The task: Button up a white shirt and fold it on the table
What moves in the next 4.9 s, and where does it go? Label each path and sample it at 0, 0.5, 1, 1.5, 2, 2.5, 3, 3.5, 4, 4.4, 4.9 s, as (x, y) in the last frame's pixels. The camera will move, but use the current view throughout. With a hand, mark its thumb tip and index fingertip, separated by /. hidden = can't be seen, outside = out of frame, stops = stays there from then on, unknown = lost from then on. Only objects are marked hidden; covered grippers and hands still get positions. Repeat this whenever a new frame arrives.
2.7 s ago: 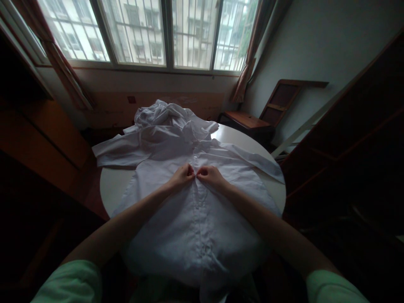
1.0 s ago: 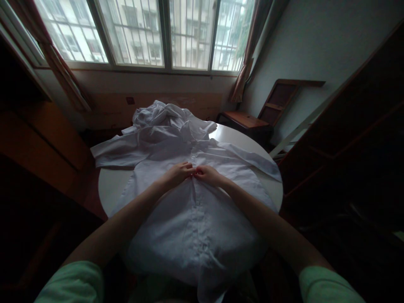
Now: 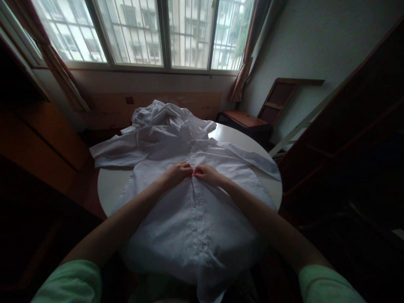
white button-up shirt: (193, 183) (193, 182) (193, 182) (192, 182) (194, 182) (191, 181) (193, 181) (194, 180) (192, 163) (192, 171) (191, 171)
left hand: (192, 175)/(191, 179) (191, 177)/(190, 179) (191, 178)/(190, 180) (189, 172)/(193, 165) (192, 166)/(192, 166) (191, 165)/(192, 166) (171, 188)/(171, 171) (156, 182)/(156, 184) (166, 152)/(169, 151) (190, 163)/(192, 162) (191, 156)/(191, 163)
right hand: (195, 176)/(193, 176) (195, 174)/(194, 176) (194, 174)/(194, 175) (196, 172)/(195, 172) (199, 186)/(198, 177) (199, 189)/(192, 188) (215, 183)/(213, 177) (227, 179)/(227, 182) (214, 152)/(213, 152) (190, 159)/(196, 160) (193, 169)/(196, 162)

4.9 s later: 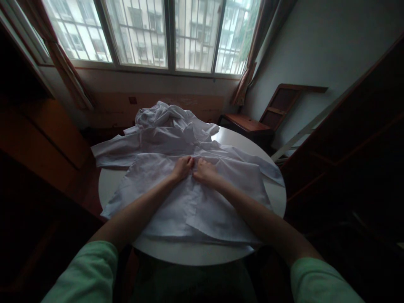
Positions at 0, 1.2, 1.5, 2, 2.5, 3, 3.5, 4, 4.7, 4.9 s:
left hand: (194, 159)/(194, 166) (195, 166)/(194, 167) stops
right hand: (196, 172)/(199, 165) (196, 161)/(195, 162) (197, 165)/(195, 164) (197, 164)/(196, 163) (199, 162)/(196, 165) (195, 166)/(196, 166) stops

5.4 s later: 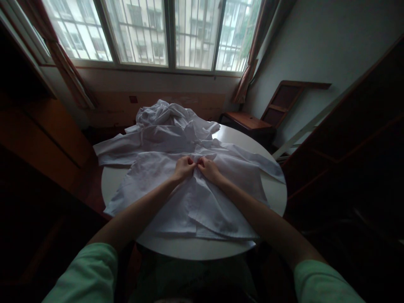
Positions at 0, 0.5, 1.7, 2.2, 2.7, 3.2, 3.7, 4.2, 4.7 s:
right hand: (198, 165)/(197, 164) (197, 165)/(197, 165) (197, 165)/(197, 164) (198, 163)/(198, 163) (197, 164)/(198, 164) (190, 176)/(194, 173) (201, 223)/(199, 219) (194, 227)/(197, 225) (190, 185)/(191, 187)

